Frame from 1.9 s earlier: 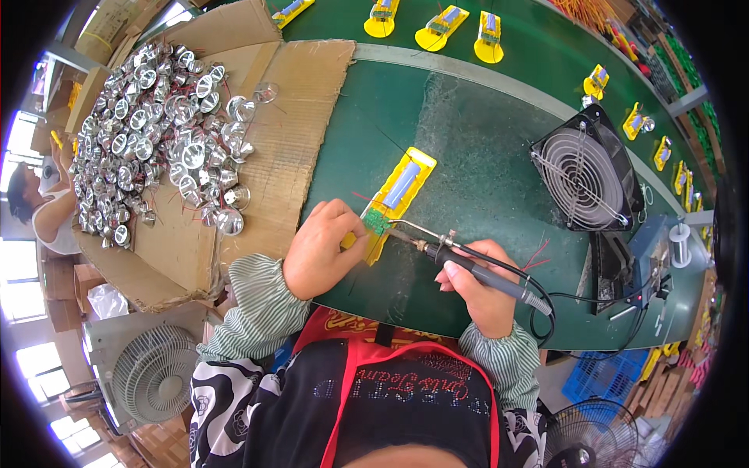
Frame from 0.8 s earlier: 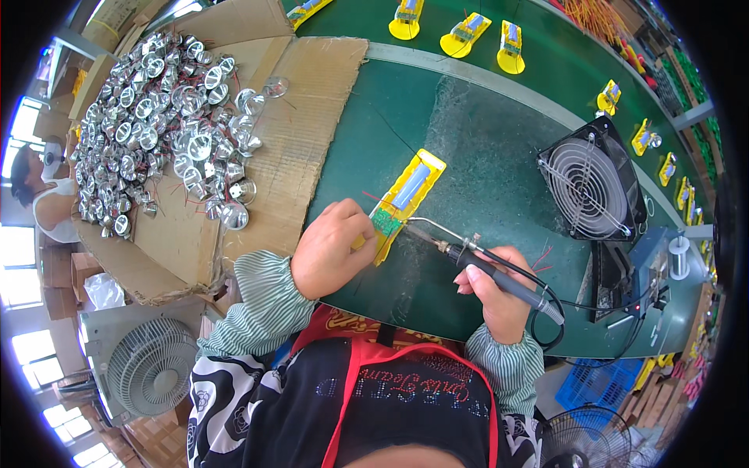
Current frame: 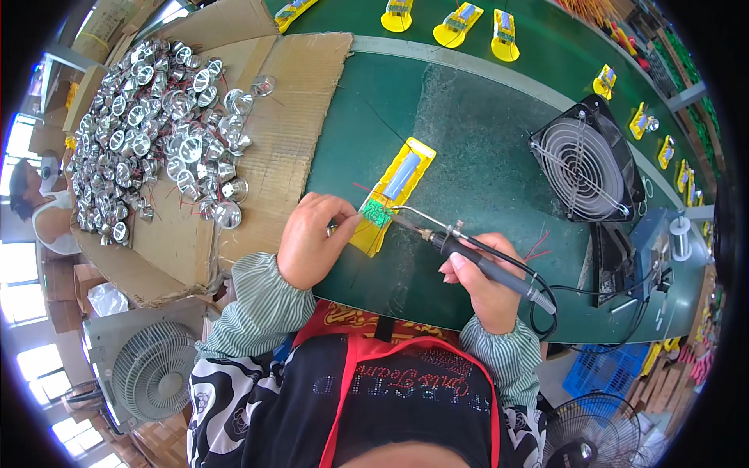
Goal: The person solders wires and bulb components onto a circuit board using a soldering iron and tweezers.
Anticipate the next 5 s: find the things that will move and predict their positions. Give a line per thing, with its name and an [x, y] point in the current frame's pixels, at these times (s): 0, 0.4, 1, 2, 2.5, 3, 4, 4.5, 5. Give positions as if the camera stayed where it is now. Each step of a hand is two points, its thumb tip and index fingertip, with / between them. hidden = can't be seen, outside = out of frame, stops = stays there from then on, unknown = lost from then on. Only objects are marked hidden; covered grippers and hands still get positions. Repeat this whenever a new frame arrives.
soldering iron with solder feeder: [474, 259] [463, 252] [473, 253] [527, 258] [534, 250] [545, 249] [522, 268] [497, 268] [474, 259]
yellow flashlight housing with circuit board: [393, 194] [393, 194] [395, 193] [483, 103] [603, 82] stops
yellow flashlight housing with circuit board: [504, 35] [504, 35] [504, 35] [504, 35] [504, 35] [547, 45] [398, 196] stops
silver reflector bulb with wires: [263, 85] [263, 85] [263, 85] [263, 85] [263, 85] [263, 85] [229, 100] hidden hidden
silver reflector bulb with wires: hidden hidden hidden hidden hidden hidden hidden [310, 179] [310, 201]
left hand: [352, 224]/[347, 220] [357, 227]/[351, 223] [356, 229]/[351, 224] [440, 138]/[430, 111] [573, 76]/[564, 54] [505, 99]/[507, 86] [281, 105]/[283, 99] [351, 213]/[345, 209] [362, 233]/[358, 229]
right hand: [455, 257]/[462, 245] [441, 252]/[447, 238] [452, 250]/[458, 238] [510, 250]/[513, 241] [521, 244]/[525, 239] [533, 246]/[538, 239] [506, 261]/[512, 249] [476, 261]/[482, 249] [453, 259]/[457, 247]

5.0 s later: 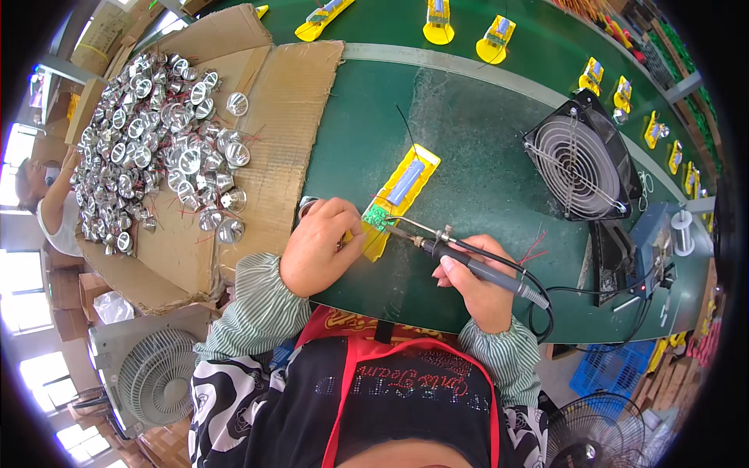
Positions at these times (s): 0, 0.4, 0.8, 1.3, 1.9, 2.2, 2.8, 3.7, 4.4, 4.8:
soldering iron with solder feeder: [468, 262] [470, 261] [489, 267] [484, 265] [467, 256] [463, 254] [470, 254] [521, 262] [527, 256] [542, 261]
yellow flashlight housing with circuit board: [397, 200] [397, 201] [397, 201] [396, 201] [396, 201] [398, 199] [398, 199] [446, 95] [606, 84] [606, 84]
yellow flashlight housing with circuit board: [496, 39] [496, 39] [496, 39] [496, 39] [496, 39] [496, 39] [496, 39] [496, 39] [547, 45] [524, 58]
left hand: [357, 239]/[353, 235] [357, 239]/[353, 235] [356, 241]/[352, 235] [348, 249]/[348, 238] [361, 227]/[356, 222] [361, 229]/[357, 225] [361, 232]/[357, 224] [405, 141]/[389, 112] [552, 82]/[554, 56] [510, 94]/[513, 81]
right hand: [447, 263]/[451, 250] [447, 260]/[452, 249] [467, 263]/[473, 251] [463, 261]/[469, 249] [448, 256]/[454, 244] [443, 253]/[448, 242] [451, 252]/[456, 241] [501, 252]/[506, 244] [512, 256]/[519, 247] [524, 254]/[529, 245]

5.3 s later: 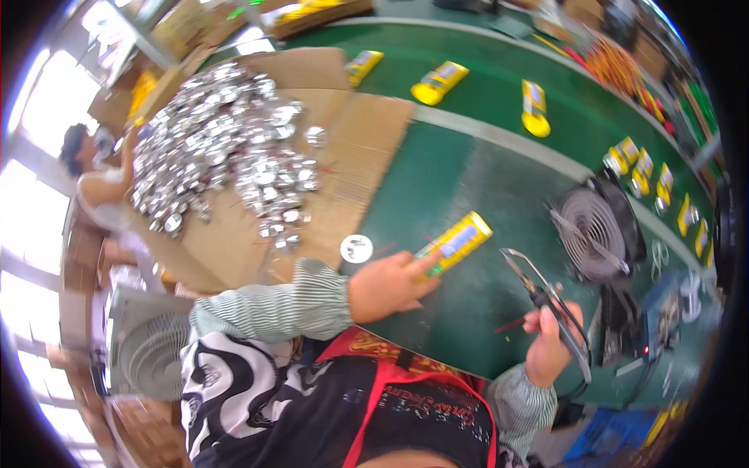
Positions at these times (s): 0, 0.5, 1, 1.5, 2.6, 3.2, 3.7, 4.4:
soldering iron with solder feeder: [555, 316] [536, 325] [507, 329] [499, 316] [494, 313] [490, 311] [502, 316] hidden
silver reflector bulb with wires: [356, 248] [364, 238] [374, 263] [388, 273] [390, 274] hidden hidden hidden
left hand: [408, 301]/[432, 278] [377, 266]/[384, 255] [396, 265]/[393, 264] [406, 273]/[404, 269] stops
right hand: [543, 312]/[550, 304] [524, 316]/[532, 309] [491, 325]/[499, 317] [483, 312]/[489, 305] [479, 310]/[485, 302] [476, 308]/[482, 301] [486, 311]/[493, 303] unknown

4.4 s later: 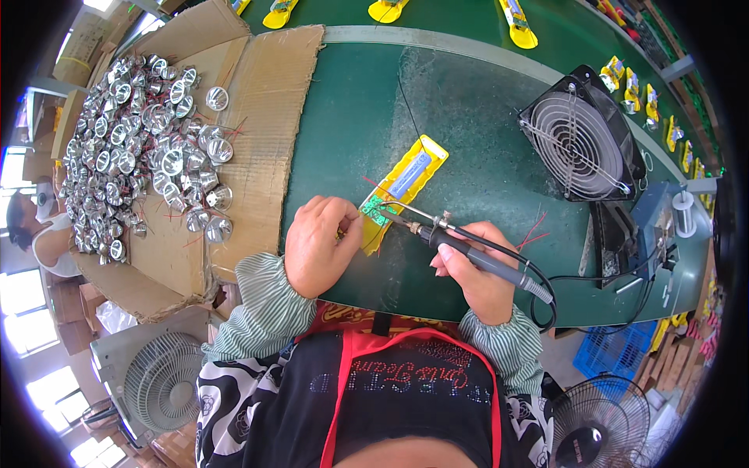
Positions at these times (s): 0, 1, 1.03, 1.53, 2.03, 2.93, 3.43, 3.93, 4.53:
soldering iron with solder feeder: hidden [502, 252] [506, 248] [529, 246] [533, 240] [537, 245] [521, 259] [513, 252] [482, 257]
yellow flashlight housing with circuit board: [400, 193] [398, 191] [402, 185] [537, 38] [607, 65] stops
yellow flashlight housing with circuit board: [517, 22] [517, 22] [517, 22] [517, 22] [523, 14] [382, 175] [378, 188] stops
silver reflector bulb with wires: hidden hidden hidden [519, 53] [608, 72] stops
left hand: [355, 222]/[348, 221] [364, 243]/[359, 219] [365, 241]/[359, 215] [513, 44]/[496, 41] [551, 56]/[546, 40] [356, 257]/[380, 230] [236, 134]/[235, 125] [193, 99]/[194, 96] [346, 221]/[338, 216]

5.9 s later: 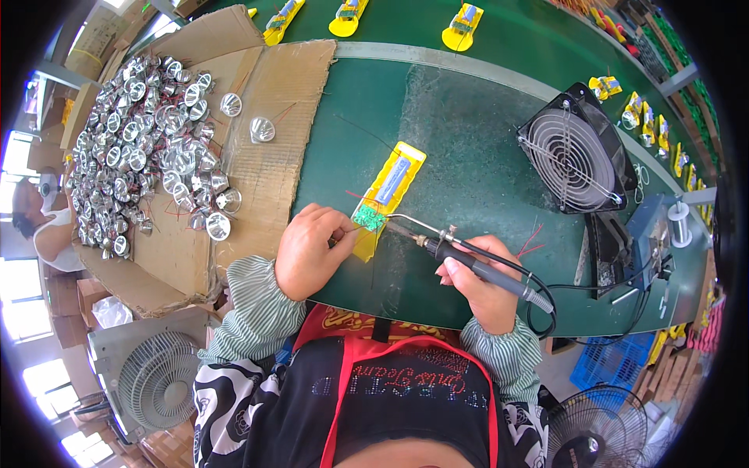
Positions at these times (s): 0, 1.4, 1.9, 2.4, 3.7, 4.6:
soldering iron with solder feeder: [470, 262] [477, 253] [506, 255] [526, 248] [512, 268] [476, 257]
yellow flashlight housing with circuit board: [385, 199] [385, 199] [411, 163] [548, 51] [586, 64] [586, 64]
silver reflector bulb with wires: [334, 239] hidden hidden [530, 70] [573, 78] [573, 78]
silver reflector bulb with wires: [262, 130] [262, 130] [262, 130] [262, 130] [254, 137] [324, 224]
left hand: [352, 236]/[344, 234] [353, 229]/[346, 228] [374, 221]/[366, 190] [531, 66]/[528, 50] [289, 129]/[280, 114] [347, 219]/[340, 215]
right hand: [450, 265]/[455, 251] [455, 251]/[461, 239] [489, 249]/[493, 240] [506, 237]/[510, 229] [490, 258]/[497, 247] [451, 254]/[457, 243]

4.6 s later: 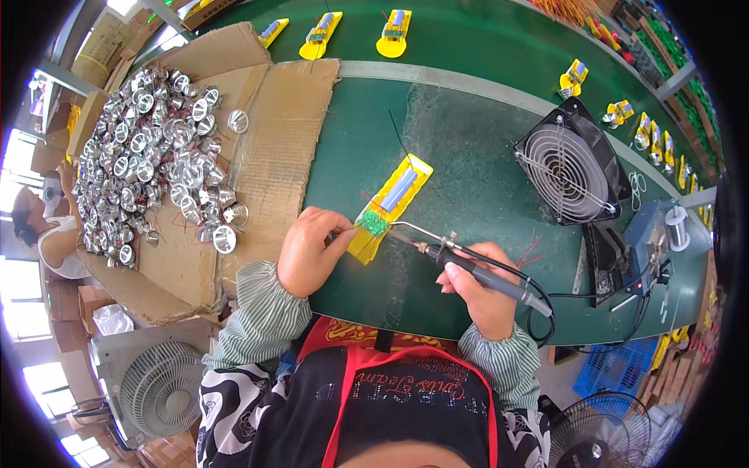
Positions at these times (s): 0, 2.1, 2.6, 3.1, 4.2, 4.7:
soldering iron with solder feeder: [474, 269] [460, 260] [454, 256] [476, 254] [533, 254] [532, 252]
yellow flashlight housing with circuit board: [390, 208] [391, 208] [392, 208] [393, 204] [544, 62] [544, 62]
yellow flashlight housing with circuit board: [394, 33] [394, 33] [394, 33] [394, 33] [394, 33] [453, 27]
silver reflector bulb with wires: [329, 239] hidden hidden hidden [537, 85] [537, 85]
left hand: [350, 235]/[344, 231] [351, 238]/[345, 237] [353, 237]/[347, 236] [356, 237]/[348, 235] [527, 68]/[523, 43] [434, 59]/[447, 35]
right hand: [450, 267]/[455, 256] [439, 259]/[444, 249] [434, 256]/[439, 246] [454, 254]/[460, 243] [516, 244]/[516, 238] [514, 242]/[519, 235]

